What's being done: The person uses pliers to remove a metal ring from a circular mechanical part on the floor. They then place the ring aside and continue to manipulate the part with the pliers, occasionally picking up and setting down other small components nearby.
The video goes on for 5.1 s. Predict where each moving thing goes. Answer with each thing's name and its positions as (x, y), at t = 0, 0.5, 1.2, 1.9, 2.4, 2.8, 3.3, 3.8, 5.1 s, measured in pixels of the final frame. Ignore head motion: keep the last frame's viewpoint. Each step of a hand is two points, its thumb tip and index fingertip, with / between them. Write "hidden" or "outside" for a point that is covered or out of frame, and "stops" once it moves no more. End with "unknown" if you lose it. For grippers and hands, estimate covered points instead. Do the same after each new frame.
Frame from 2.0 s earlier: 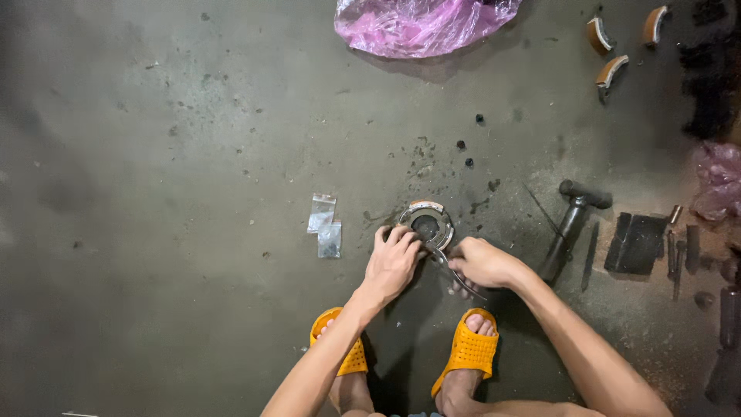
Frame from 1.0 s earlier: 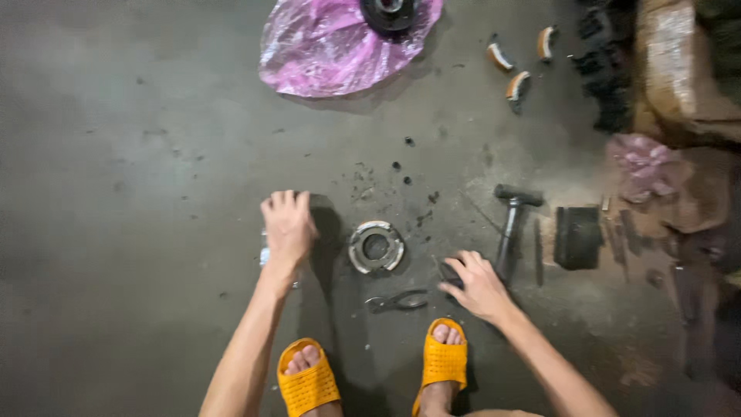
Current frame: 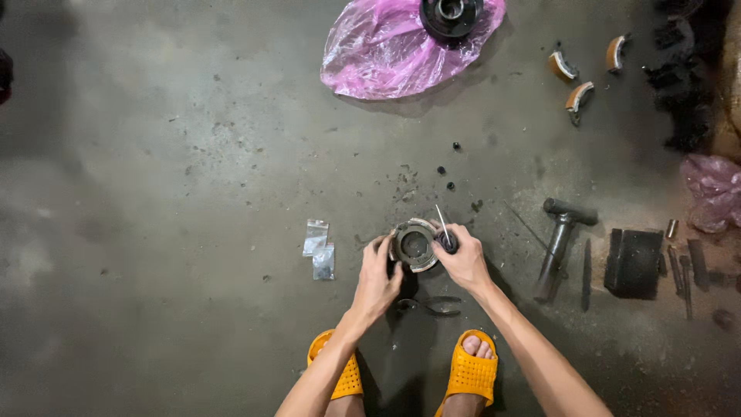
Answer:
black-handled pick tool: (447, 237) (443, 246) (471, 219) (429, 235) (479, 267) (484, 277) (504, 288) stops
flat metal ring: (415, 244) (415, 256) hidden hidden hidden (415, 257) (415, 257) (417, 257) (372, 311)
left hand: (399, 265)/(392, 235) (406, 249)/(400, 235) (413, 242)/(406, 238) (415, 243)/(408, 243) (408, 245)/(412, 240) (389, 230)/(394, 226) (387, 278)/(384, 266) (403, 295)/(396, 268) (356, 324)/(358, 327)
right hand: (432, 248)/(435, 235) (439, 260)/(431, 246) (439, 251)/(431, 242) (433, 246)/(432, 242) (464, 261)/(474, 247) (472, 272)/(478, 262) (437, 282)/(437, 269) (436, 284)/(438, 267) (417, 317)/(415, 316)

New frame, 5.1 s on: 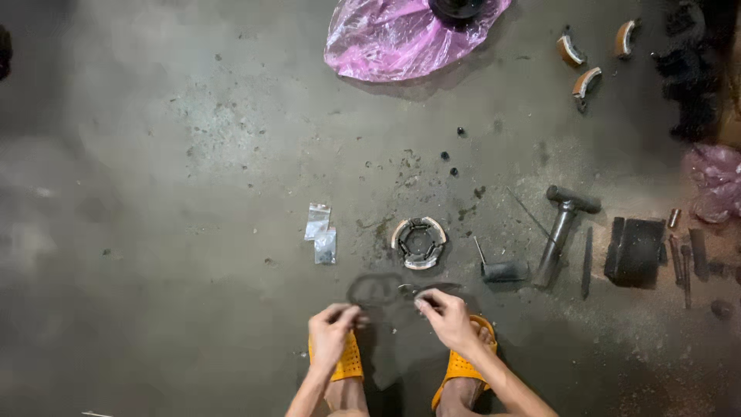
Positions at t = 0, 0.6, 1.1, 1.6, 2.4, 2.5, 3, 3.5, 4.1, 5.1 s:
round centrifugal clutch assembly: (418, 243) (417, 242) (436, 295) (447, 322) (448, 332) (448, 333) (436, 332) (388, 300) (368, 283) (378, 278)
metal pliers: (424, 291) (424, 291) (424, 291) (424, 291) (424, 291) (424, 291) (424, 291) (424, 291) (516, 276) (415, 314)
flat metal ring: (373, 295) (320, 165) stops
left hand: (357, 308)/(359, 311) (313, 189)/(313, 192) (418, 298)/(413, 271) (412, 326)/(414, 314) (407, 338)/(413, 327) (406, 339)/(414, 327) (403, 342)/(387, 292) (373, 298)/(383, 280) (367, 290)/(366, 279) (377, 291)/(374, 276)
right hand: (418, 303)/(415, 301) (415, 270)/(413, 220) (464, 305)/(419, 277) (471, 351)/(417, 294) (463, 369)/(418, 300) (466, 369)/(418, 300) (459, 352)/(410, 307) (425, 272)/(435, 238) (500, 272)/(489, 265) (408, 320)/(433, 331)

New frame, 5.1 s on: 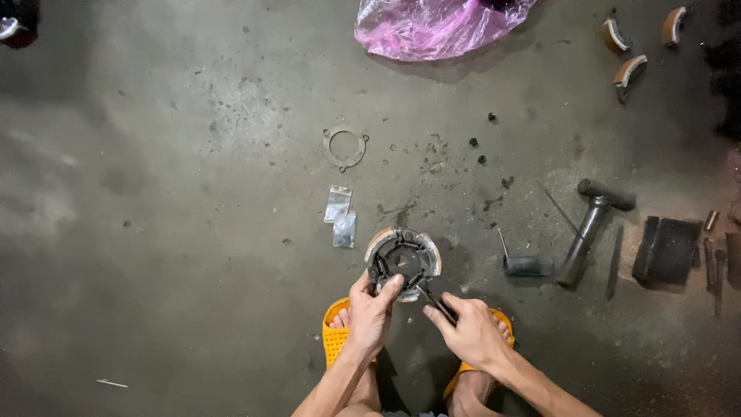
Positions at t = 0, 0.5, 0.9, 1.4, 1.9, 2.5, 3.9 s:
round centrifugal clutch assembly: (403, 263) (418, 273) (422, 222) (422, 216) stops
metal pliers: (437, 302) (449, 304) (441, 279) (455, 267) stops
flat metal ring: (344, 146) (344, 146) (344, 146) (341, 126) (406, 229) (438, 277) (422, 264)
left hand: (399, 277)/(396, 262) (412, 285)/(409, 268) (417, 229)/(409, 219) (348, 132)/(351, 121) (381, 258)/(382, 247) (393, 272)/(396, 262) (413, 285)/(415, 291)
right hand: (427, 309)/(453, 322) (435, 306)/(437, 305) (446, 292)/(458, 292) (460, 275)/(467, 261) (462, 250)/(441, 251) (449, 258)/(448, 267) (463, 288)/(462, 260)

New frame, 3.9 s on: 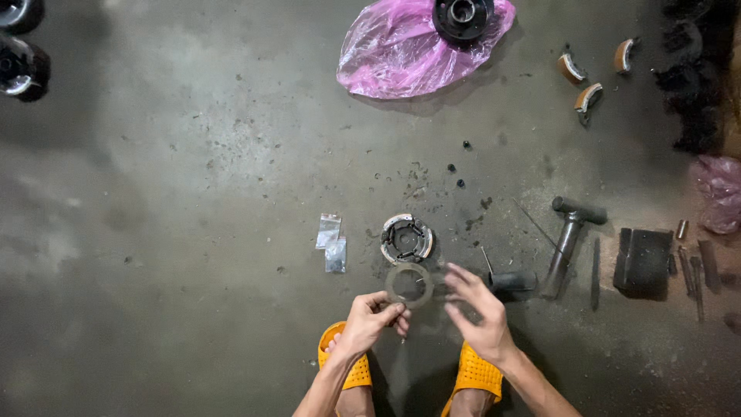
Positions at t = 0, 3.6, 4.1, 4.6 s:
flat metal ring: (409, 285) hidden hidden (405, 234)

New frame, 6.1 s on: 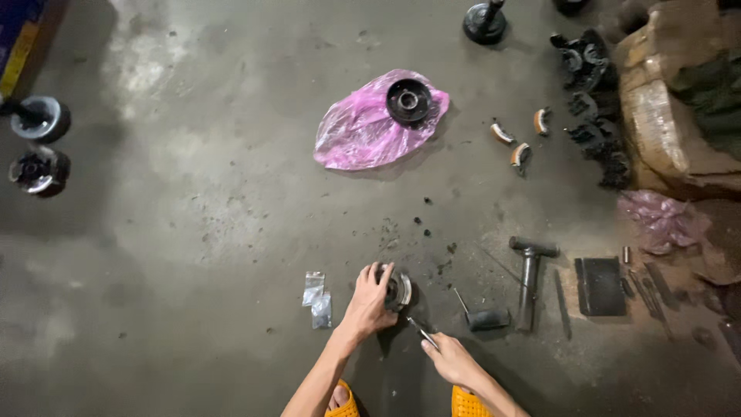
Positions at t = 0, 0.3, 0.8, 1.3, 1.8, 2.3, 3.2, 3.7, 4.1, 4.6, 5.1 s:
round centrifugal clutch assembly: (390, 290) (396, 297) (399, 299) (408, 293) stops
flat metal ring: (391, 290) (396, 297) (399, 299) (408, 293) stops
left hand: (392, 318)/(391, 264) (399, 329)/(398, 270) (398, 330)/(402, 276) (343, 263)/(339, 260) (340, 264)/(341, 267) (363, 282)/(365, 283) (397, 308)/(402, 298) (425, 356)/(405, 378) (411, 360)/(413, 358) (400, 320)/(401, 310) (409, 307)/(407, 307)
right hand: (423, 340)/(430, 354) (418, 340)/(424, 346) stops

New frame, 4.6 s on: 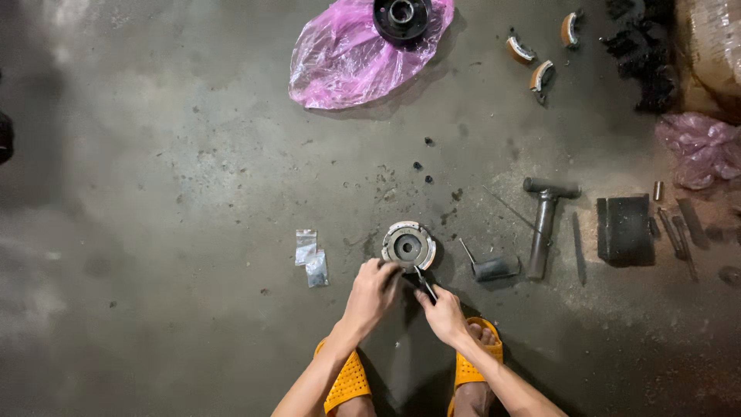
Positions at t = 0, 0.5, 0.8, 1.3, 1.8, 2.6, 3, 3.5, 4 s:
left hand: (399, 276)/(400, 266) (409, 261)/(407, 261) (408, 265)/(407, 262) (410, 270)/(408, 262) (410, 274)/(409, 265) (410, 275)/(405, 263) (408, 277)/(406, 262) (407, 271)/(403, 260) (402, 266)/(404, 262)
right hand: (418, 291)/(425, 303) (418, 294)/(423, 299) (419, 293)/(423, 300) (417, 293)/(424, 300) (418, 290)/(426, 301) (423, 283)/(428, 300) (423, 291)/(430, 304) (422, 279)/(427, 293) (421, 267)/(429, 281)

